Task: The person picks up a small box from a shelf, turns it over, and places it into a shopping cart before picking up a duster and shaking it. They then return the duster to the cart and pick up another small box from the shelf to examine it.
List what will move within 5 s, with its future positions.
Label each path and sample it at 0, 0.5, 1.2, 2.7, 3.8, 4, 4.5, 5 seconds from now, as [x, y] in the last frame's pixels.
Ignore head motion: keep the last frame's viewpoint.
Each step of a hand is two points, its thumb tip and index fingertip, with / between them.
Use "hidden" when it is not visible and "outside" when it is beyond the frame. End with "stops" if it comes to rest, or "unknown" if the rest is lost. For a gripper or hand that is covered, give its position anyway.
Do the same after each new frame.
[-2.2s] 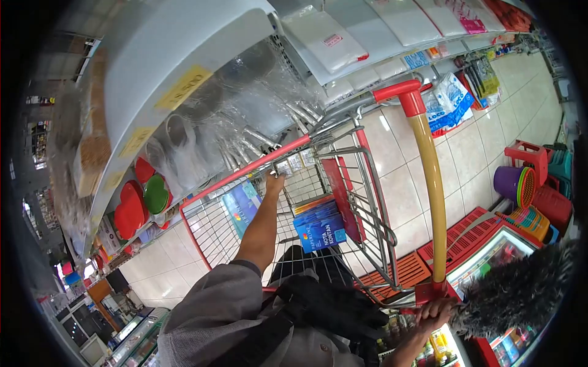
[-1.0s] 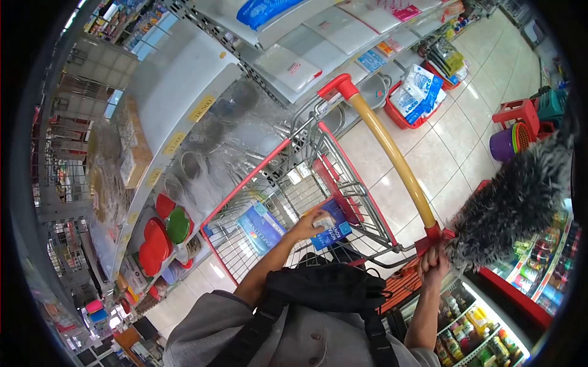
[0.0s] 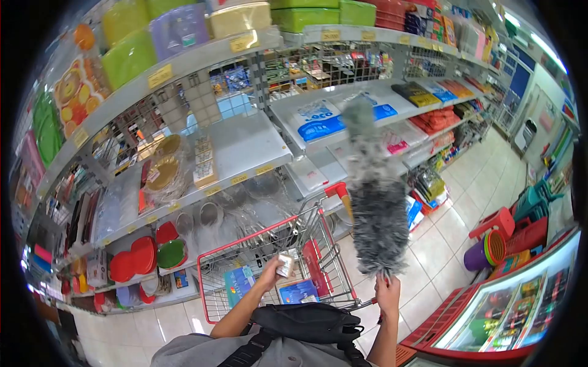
gray fluffy duster: [377, 197] [254, 214] [253, 227] [244, 231] [238, 247] [237, 239] [239, 232] [241, 244]
small toothpick box: [285, 265] [195, 245] [166, 248] [165, 254] hidden hidden [166, 253] [169, 252]
left hand: [281, 262]/[288, 258] [186, 249]/[197, 236] [156, 255]/[160, 238] [150, 251]/[160, 244] [150, 250]/[156, 245] [151, 249]/[156, 244] [154, 250]/[160, 244] [151, 249]/[159, 239]
right hand: [379, 276]/[379, 283] [343, 230]/[345, 226] [337, 235]/[345, 237] [325, 244]/[334, 243] [324, 247]/[329, 247] [324, 246]/[327, 246] [323, 245]/[327, 245] [327, 245]/[332, 246]

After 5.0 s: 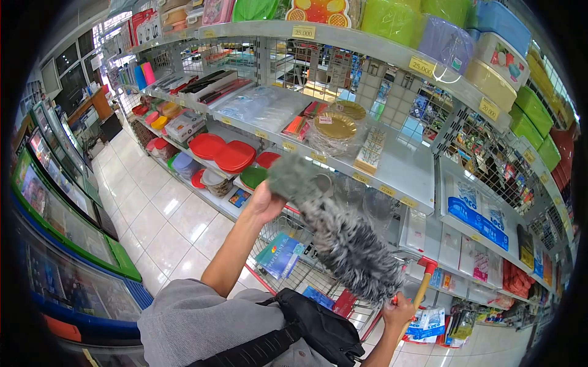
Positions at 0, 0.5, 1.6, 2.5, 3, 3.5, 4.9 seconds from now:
gray fluffy duster: [338, 234] [352, 227] [363, 224] [359, 224] [353, 225] [364, 222] [430, 216]
small toothpick box: [289, 186] [291, 188] [292, 178] [297, 180] [295, 177] [302, 189] [326, 178]
left hand: [280, 170]/[294, 169] [285, 173]/[296, 178] [283, 172]/[292, 165] [291, 177]/[298, 168] [282, 177]/[289, 177] [299, 180]/[303, 178] [325, 186]/[322, 162]
right hand: [391, 297]/[394, 301] [391, 295]/[395, 299] [393, 296]/[396, 300] [392, 296]/[395, 297] [388, 295]/[392, 300] [394, 296]/[396, 299] [417, 303]/[418, 301]

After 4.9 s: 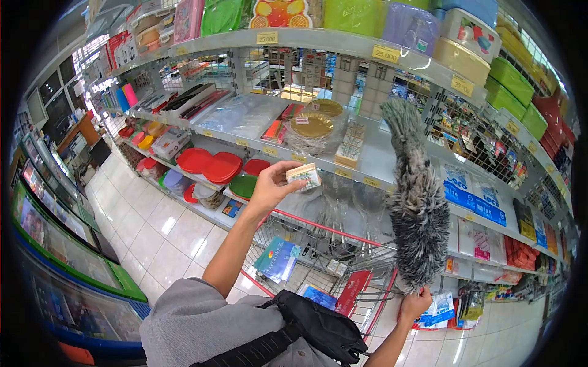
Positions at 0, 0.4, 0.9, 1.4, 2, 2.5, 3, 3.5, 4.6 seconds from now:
gray fluffy duster: [418, 202] [428, 203] [428, 204] [433, 207] [403, 225] [397, 227] [392, 220] [372, 218] [352, 217]
small toothpick box: [304, 177] [342, 150] [359, 139] [353, 141] hidden hidden hidden hidden hidden
small toothpick box: hidden hidden hidden hidden hidden hidden [325, 290] [321, 213] [291, 177]
left hand: [303, 184]/[299, 161] [343, 151]/[341, 134] [358, 135]/[358, 126] [343, 138]/[344, 138] [317, 303]/[328, 300] [319, 316]/[328, 318] [324, 298]/[329, 283] [310, 213]/[324, 211] [281, 180]/[287, 166]
right hand: [417, 291]/[417, 288] [421, 291]/[422, 287] [422, 291]/[424, 290] [423, 293]/[427, 292] [423, 287]/[427, 289] [416, 286]/[424, 289] [414, 285]/[422, 290] [406, 285]/[412, 290] [392, 286]/[396, 288]

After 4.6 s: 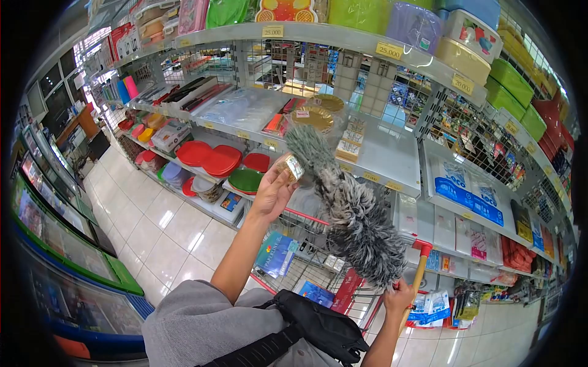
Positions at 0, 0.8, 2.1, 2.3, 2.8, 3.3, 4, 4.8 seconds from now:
gray fluffy duster: [351, 211] [345, 215] [353, 217] [350, 217] stops
small toothpick box: [293, 168] [278, 168] [278, 169] [278, 170] [272, 175] [279, 171] [271, 169] [273, 175]
left hand: [283, 171]/[289, 157] [278, 169]/[282, 156] [276, 177]/[280, 158] [275, 176]/[274, 158] [273, 179]/[268, 155] [274, 177]/[271, 161] [272, 174]/[266, 159] [273, 183]/[268, 151]

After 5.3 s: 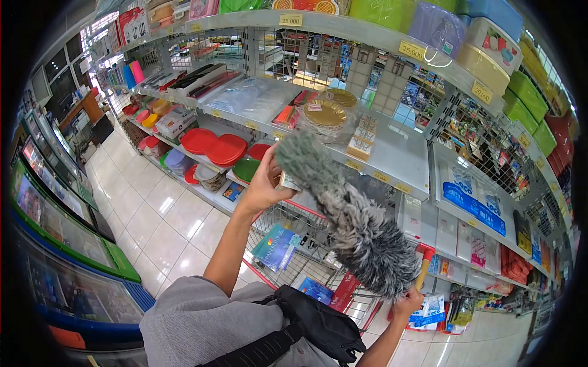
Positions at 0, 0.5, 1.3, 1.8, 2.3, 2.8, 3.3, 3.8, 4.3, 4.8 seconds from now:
gray fluffy duster: [356, 223] [426, 203] [429, 213] [438, 218] [437, 224] [415, 225] [400, 230] [403, 225] [407, 222] [410, 222]
small toothpick box: [288, 181] [324, 179] [372, 127] [369, 128] [368, 129] hidden hidden hidden hidden hidden
left hand: [297, 194]/[283, 142] [326, 196]/[327, 161] [379, 130]/[371, 115] [375, 133]/[367, 118] [383, 137]/[371, 116] [335, 272]/[323, 275] [329, 272]/[322, 270] [338, 273]/[331, 273] [342, 275]/[335, 277] [342, 275]/[336, 279]
right hand: [402, 286]/[406, 293] [414, 288]/[415, 287] [429, 293]/[431, 295] [434, 295]/[435, 300] [433, 296]/[435, 299] [427, 294]/[431, 300] [414, 292]/[424, 297] [420, 286]/[426, 294] stops

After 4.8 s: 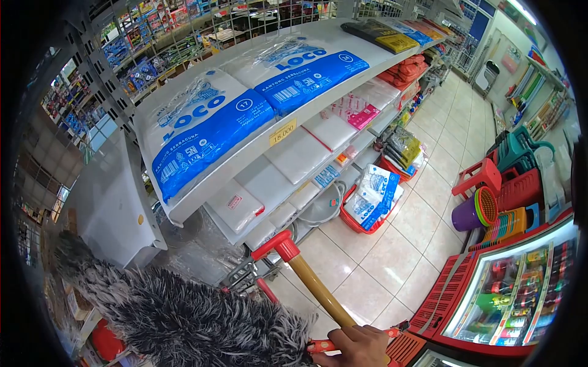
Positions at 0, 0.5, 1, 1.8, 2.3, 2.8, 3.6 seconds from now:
gray fluffy duster: [184, 314] [180, 312] [184, 316] [188, 320] [194, 322] [194, 339] [189, 343]
left hand: [269, 306]/[272, 307] [266, 306]/[272, 308] [265, 304]/[273, 306] [268, 297]/[280, 298] [243, 314]/[255, 314] [287, 360]/[280, 349] [291, 366]/[283, 346]

